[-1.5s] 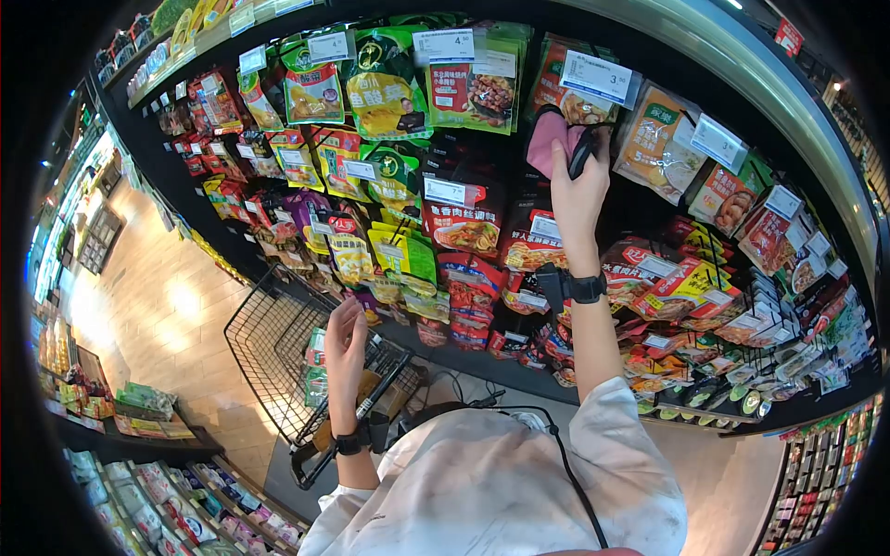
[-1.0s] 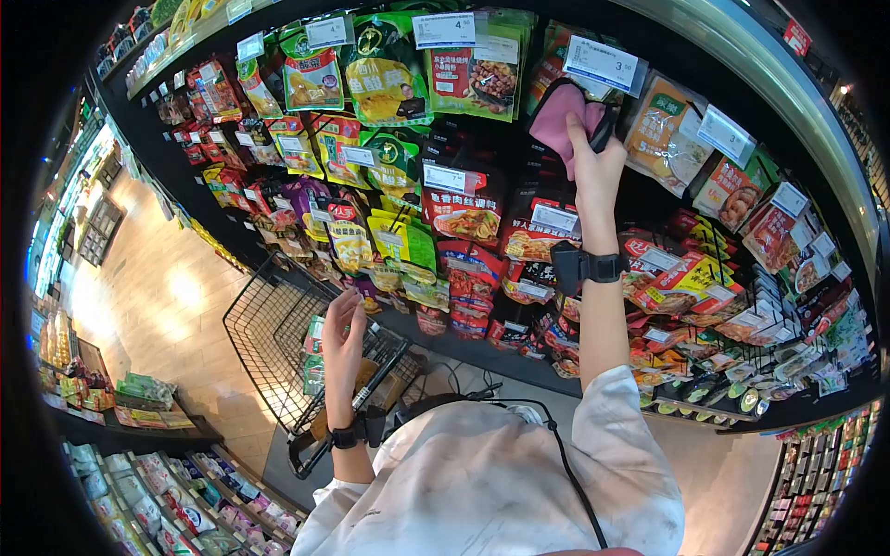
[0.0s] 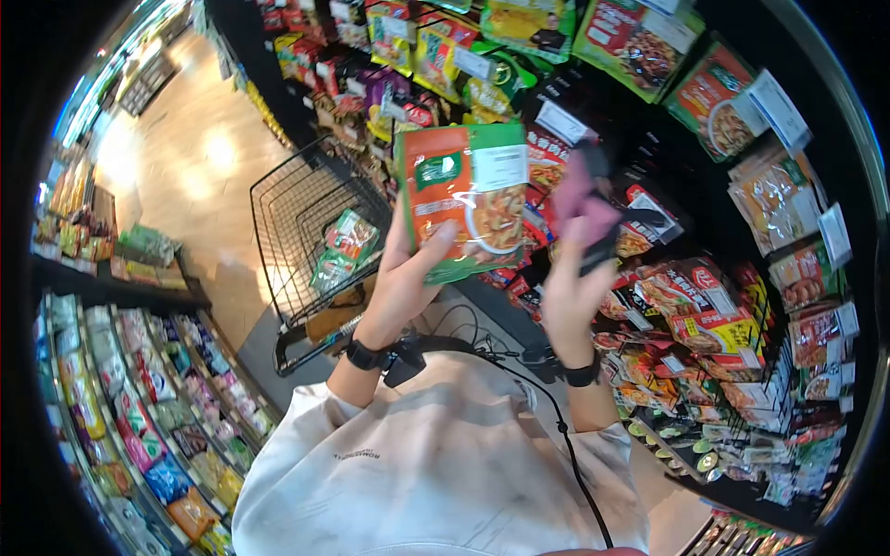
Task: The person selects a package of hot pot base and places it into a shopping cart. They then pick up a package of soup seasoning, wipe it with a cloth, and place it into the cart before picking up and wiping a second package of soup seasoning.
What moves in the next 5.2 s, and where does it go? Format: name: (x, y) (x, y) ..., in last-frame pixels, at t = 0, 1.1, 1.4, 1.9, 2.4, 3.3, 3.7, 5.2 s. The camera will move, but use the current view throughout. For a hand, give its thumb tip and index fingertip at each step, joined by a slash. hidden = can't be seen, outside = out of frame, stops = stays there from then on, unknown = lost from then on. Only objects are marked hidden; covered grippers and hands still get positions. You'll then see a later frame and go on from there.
pink cloth with black trim: (584, 208) (517, 206) (428, 234) (495, 183) (522, 220) (526, 208) (530, 208) (536, 219)
green and orange seasoning packet: (464, 199) (440, 200) (426, 185) (435, 228) (427, 227) (425, 218) (423, 221) (421, 226)
left hand: (450, 232)/(431, 172) (414, 208)/(383, 168) (394, 220)/(418, 177) (396, 213)/(422, 195) (361, 208)/(400, 189) (342, 212)/(380, 187) (329, 217)/(371, 182) (322, 237)/(368, 192)
right hand: (547, 225)/(553, 198) (484, 217)/(475, 202) (430, 281)/(424, 221) (486, 199)/(479, 186) (501, 230)/(498, 214) (490, 241)/(506, 203) (493, 239)/(515, 201) (494, 251)/(519, 212)

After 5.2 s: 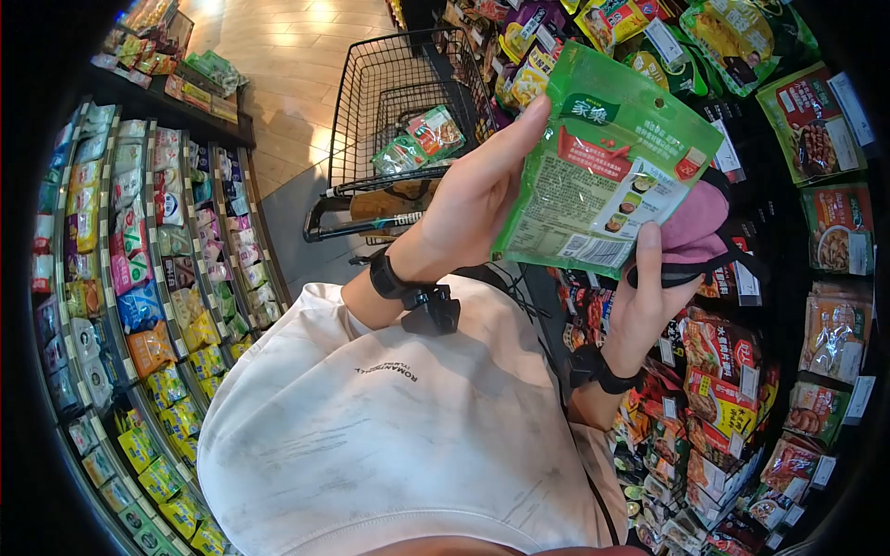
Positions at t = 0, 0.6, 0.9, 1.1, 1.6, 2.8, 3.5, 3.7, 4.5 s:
pink cloth with black trim: (695, 225) (627, 173) (588, 169) (604, 151) (564, 145) (576, 126) (818, 264) (821, 254) (833, 285)
green and orange seasoning packet: (605, 164) (601, 143) (572, 106) (574, 114) (487, 140) (382, 77) hidden hidden hidden
left hand: (502, 109)/(592, 96) (586, 151)/(609, 129) (542, 103)/(562, 100) (552, 112)/(572, 106) (453, 99)/(483, 98) (393, 93)/(414, 102) (533, 97)/(547, 93) (565, 118)/(579, 113) (575, 140)/(590, 141)
right hand: (645, 230)/(679, 207) (581, 209)/(621, 136) (532, 241)/(543, 165) (543, 219)/(587, 144) (515, 151)/(531, 127) (572, 129)/(587, 124) (818, 270)/(825, 276) (820, 262)/(835, 279) (835, 293)/(823, 291)

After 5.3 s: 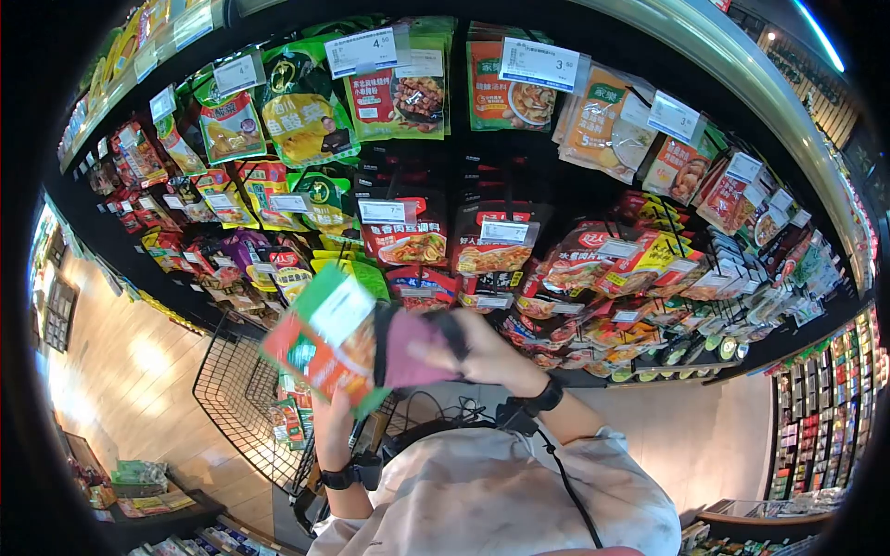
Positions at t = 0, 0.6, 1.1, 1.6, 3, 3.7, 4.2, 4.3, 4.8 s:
pink cloth with black trim: (414, 349) (320, 342) (276, 371) (252, 375) (539, 332) (518, 369) (437, 356) (413, 354) (365, 338)
green and orange seasoning packet: (328, 338) (338, 386) (316, 365) (264, 410) (504, 364) (468, 365) (315, 357) (256, 380) hidden
left hand: (333, 378)/(338, 343) (303, 369)/(324, 339) (258, 403)/(280, 369) (243, 418)/(250, 396) (487, 365)/(493, 328) (454, 373)/(450, 351) (336, 389)/(342, 376) (286, 398)/(288, 385) (259, 385)/(257, 369)
right hand: (413, 349)/(409, 320) (346, 382)/(314, 319) (295, 416)/(251, 374) (295, 424)/(248, 373) (538, 382)/(544, 310) (507, 372)/(489, 344) (428, 347)/(427, 342) (405, 346)/(403, 339) (366, 349)/(375, 329)

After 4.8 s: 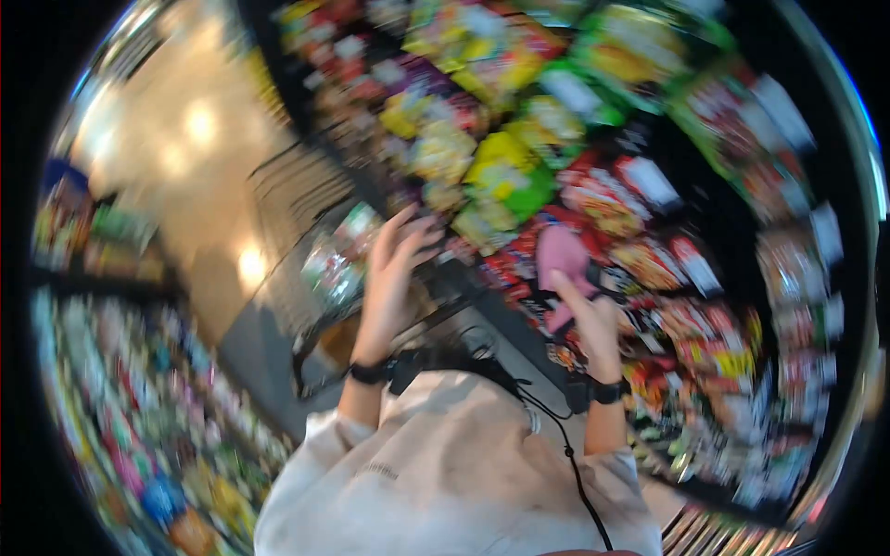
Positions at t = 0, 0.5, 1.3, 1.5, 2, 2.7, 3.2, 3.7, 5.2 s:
pink cloth with black trim: (563, 267) (776, 228) (785, 299) (775, 310) (726, 285) (530, 211) (497, 179) (584, 307) (662, 351)
green and orange seasoning packet: (776, 188) (776, 188) (774, 239) (766, 259) (649, 264) (505, 255) (467, 243) (543, 265) (649, 318)
left hand: (417, 233)/(412, 210) (502, 233)/(508, 218) (671, 306)/(660, 267) (703, 323)/(685, 262) (658, 285)/(653, 248) (501, 247)/(514, 217) (449, 231)/(470, 201) (545, 274)/(526, 218) (657, 349)/(652, 329)
right hand: (563, 279)/(573, 265) (777, 233)/(776, 233) (786, 307)/(783, 292) (774, 319)/(773, 306) (719, 296)/(728, 277) (518, 269)/(532, 207) (484, 238)/(502, 183) (579, 279)/(559, 262) (649, 353)/(652, 331)

